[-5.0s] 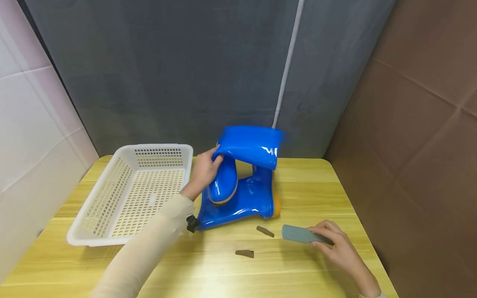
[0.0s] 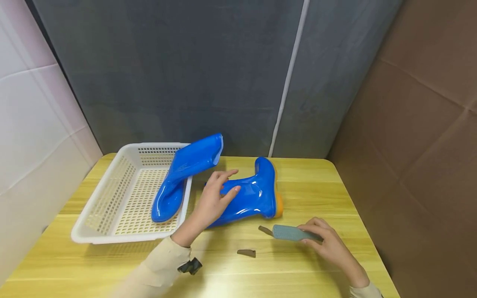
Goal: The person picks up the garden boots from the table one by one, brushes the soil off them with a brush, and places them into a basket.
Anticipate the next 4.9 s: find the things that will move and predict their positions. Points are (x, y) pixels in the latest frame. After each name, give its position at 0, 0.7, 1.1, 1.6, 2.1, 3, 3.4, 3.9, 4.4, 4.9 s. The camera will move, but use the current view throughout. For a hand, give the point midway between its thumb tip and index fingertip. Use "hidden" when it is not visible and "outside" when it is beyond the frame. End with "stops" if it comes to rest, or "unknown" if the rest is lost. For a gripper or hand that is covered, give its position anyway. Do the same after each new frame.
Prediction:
brown soil patch: hidden (223, 200) (223, 200) (222, 200) (227, 201) (228, 201) (228, 202) (230, 200) (229, 201) (233, 199)
left hand: (228, 178) (218, 192) (215, 196) (215, 199) (216, 197) (206, 194) (208, 196) (210, 195) stops

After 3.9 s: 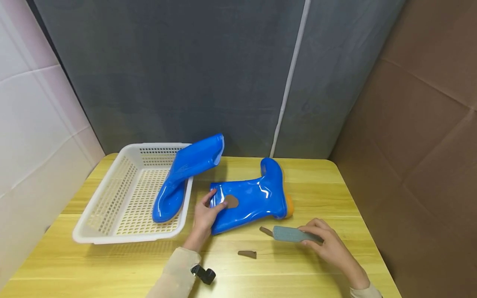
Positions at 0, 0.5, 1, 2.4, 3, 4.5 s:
blue rubber boot: (253, 200) (252, 200) (255, 199) (262, 187) (263, 186) (264, 195)
grey-green cleaning brush: (294, 235) (295, 235) (295, 235) (297, 233) (302, 231) (305, 215)
brown soil patch: (231, 201) (230, 202) (234, 200) (250, 177) (259, 174) (255, 190)
left hand: (211, 196) (211, 197) (215, 196) (227, 177) (236, 171) (234, 194)

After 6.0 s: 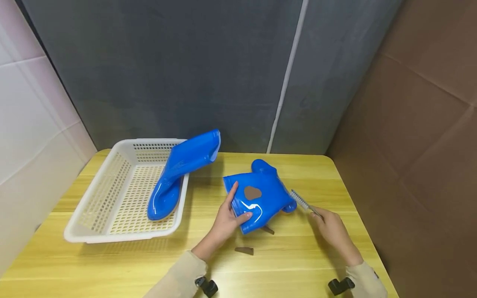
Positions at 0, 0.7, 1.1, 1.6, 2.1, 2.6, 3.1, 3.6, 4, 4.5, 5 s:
grey-green cleaning brush: (306, 205) (305, 200) (296, 195) (279, 188) (269, 184) (269, 190) (269, 201) (271, 191) (261, 182) (262, 193) (266, 206)
right hand: (299, 210) (299, 202) (291, 196) (273, 189) (264, 183) (265, 189) (265, 199) (267, 190) (257, 180) (258, 192) (263, 204)

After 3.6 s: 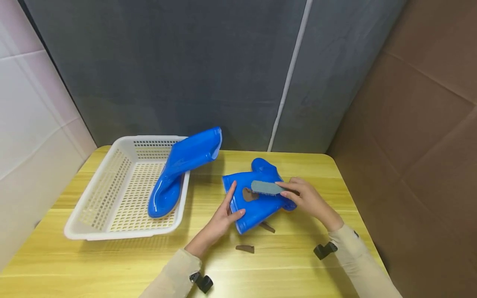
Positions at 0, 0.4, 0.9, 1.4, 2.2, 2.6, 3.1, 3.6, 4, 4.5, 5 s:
grey-green cleaning brush: (272, 190) (262, 181) (263, 191) (267, 204) (268, 186) (264, 186) (266, 196) (270, 208) (268, 202) (264, 192) (264, 199)
brown soil patch: (250, 195) (251, 194) (251, 198) (252, 198) (251, 197) (251, 197) (254, 204) (255, 214) (255, 210) stops
right hand: (268, 188) (258, 179) (260, 191) (264, 202) (264, 184) (259, 184) (261, 194) (266, 205) (264, 199) (260, 190) (259, 197)

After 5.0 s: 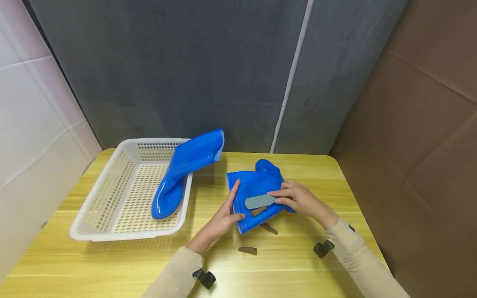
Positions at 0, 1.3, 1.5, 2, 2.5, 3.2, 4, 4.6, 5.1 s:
blue rubber boot: (263, 193) (261, 195) (261, 195) (262, 193) (263, 188) (275, 180) (284, 178) (287, 181) (285, 183)
grey-green cleaning brush: (266, 200) (271, 216) (271, 216) (276, 205) (288, 197) (308, 192) (312, 193) stops
brown soil patch: (259, 210) (242, 270) (236, 282) stops
right hand: (261, 198) (267, 213) (267, 213) (272, 204) (284, 197) (303, 193) (306, 196) stops

